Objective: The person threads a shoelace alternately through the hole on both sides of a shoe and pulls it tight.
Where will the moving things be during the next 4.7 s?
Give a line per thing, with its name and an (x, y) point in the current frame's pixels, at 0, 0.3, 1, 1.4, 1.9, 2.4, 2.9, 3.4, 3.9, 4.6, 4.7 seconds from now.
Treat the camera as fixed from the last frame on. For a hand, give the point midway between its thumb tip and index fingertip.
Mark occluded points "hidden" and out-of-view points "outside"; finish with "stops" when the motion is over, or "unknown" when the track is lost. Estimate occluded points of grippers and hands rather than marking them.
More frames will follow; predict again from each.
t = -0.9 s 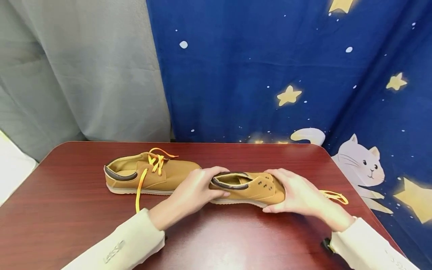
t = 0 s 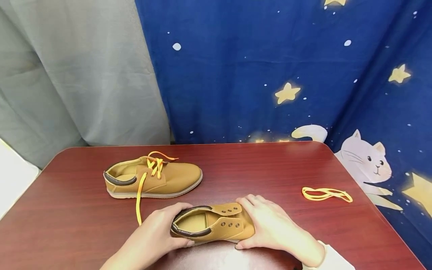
tan leather shoe: (221, 224) (221, 225) (233, 222) (236, 222) (233, 221) (234, 221) (233, 221) (233, 223) (234, 224) (230, 206) (229, 203)
orange-yellow shoelace: (327, 194) (327, 194) (327, 194) (326, 194) (298, 184) (300, 190) (276, 188) (281, 218) (296, 262) hidden hidden
left hand: (190, 226) (204, 217) (230, 232) (231, 234) (229, 233) (230, 234) (230, 234) (229, 236) (229, 234) (225, 214) (224, 211)
right hand: (231, 225) (230, 222) (310, 190) (336, 199) (306, 183) (305, 201) (297, 220) (296, 218) (287, 198) (288, 206) (279, 206)

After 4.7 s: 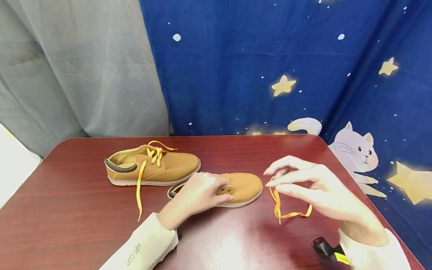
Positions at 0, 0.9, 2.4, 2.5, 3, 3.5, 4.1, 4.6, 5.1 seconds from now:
tan leather shoe: (226, 190) (221, 185) (216, 194) (216, 195) (215, 192) stops
orange-yellow shoelace: (279, 206) (254, 225) (256, 226) (255, 226) (256, 221) (253, 217) (230, 202) (195, 166) (183, 171)
left hand: (222, 197) (217, 192) (220, 191) (220, 190) (217, 176) (221, 181) (188, 139) (128, 111) (179, 137)
right hand: (273, 188) (219, 198) (219, 198) (219, 198) (222, 190) (222, 191) (224, 194) stops

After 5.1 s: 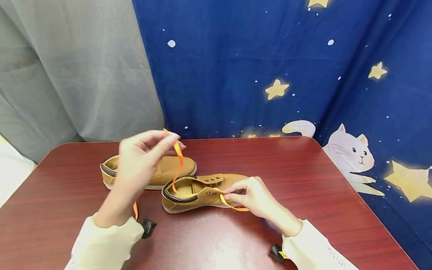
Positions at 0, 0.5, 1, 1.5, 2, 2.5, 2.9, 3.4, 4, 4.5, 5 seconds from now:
tan leather shoe: (211, 193) (212, 196) (214, 197) (212, 196) (213, 195) (214, 196) (213, 196) (213, 196) (217, 184) (215, 184) (211, 181)
orange-yellow shoelace: (178, 173) (228, 202) (228, 204) (228, 203) (228, 200) (228, 200) (227, 199) (226, 197) (228, 185) stops
left hand: (174, 139) (220, 182) (220, 185) (215, 185) (214, 184) (211, 187) (214, 184) (214, 181) (217, 169) (215, 169) (210, 161)
right hand: (220, 197) (219, 181) (213, 177) (213, 174) (213, 177) (212, 178) (214, 176) (212, 174) (216, 161) (215, 158) (216, 151)

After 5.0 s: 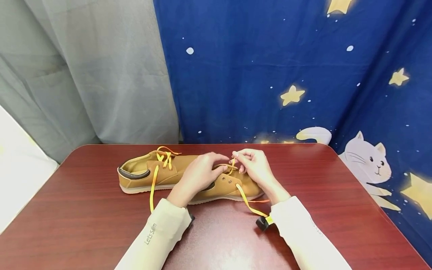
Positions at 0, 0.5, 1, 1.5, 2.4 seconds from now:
orange-yellow shoelace: (240, 191) (240, 190) (241, 190) (240, 189) (236, 160)
right hand: (229, 156) (228, 165) (228, 160) (231, 154) (245, 110)

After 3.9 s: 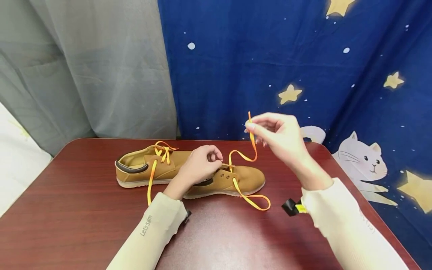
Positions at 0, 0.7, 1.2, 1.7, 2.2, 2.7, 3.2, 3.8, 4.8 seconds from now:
orange-yellow shoelace: (235, 169) (236, 181) (237, 185) (235, 189) (234, 185) (235, 180) (235, 178) (233, 175) (228, 173)
left hand: (216, 162) (216, 172) (217, 172) (220, 176) (219, 173) (216, 160) (196, 150) (178, 143) (143, 129)
right hand: (244, 125) (228, 175) (227, 183) (225, 186) (228, 181) (231, 176) (244, 179) (238, 180) (232, 180)

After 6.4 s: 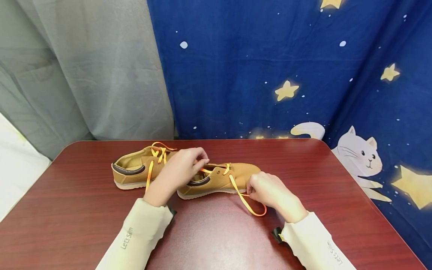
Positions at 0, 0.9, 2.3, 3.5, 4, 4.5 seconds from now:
left hand: (203, 162) (216, 166) (216, 162) (216, 163) (210, 164) (216, 168)
right hand: (250, 195) (256, 197) (221, 158) (220, 160) stops

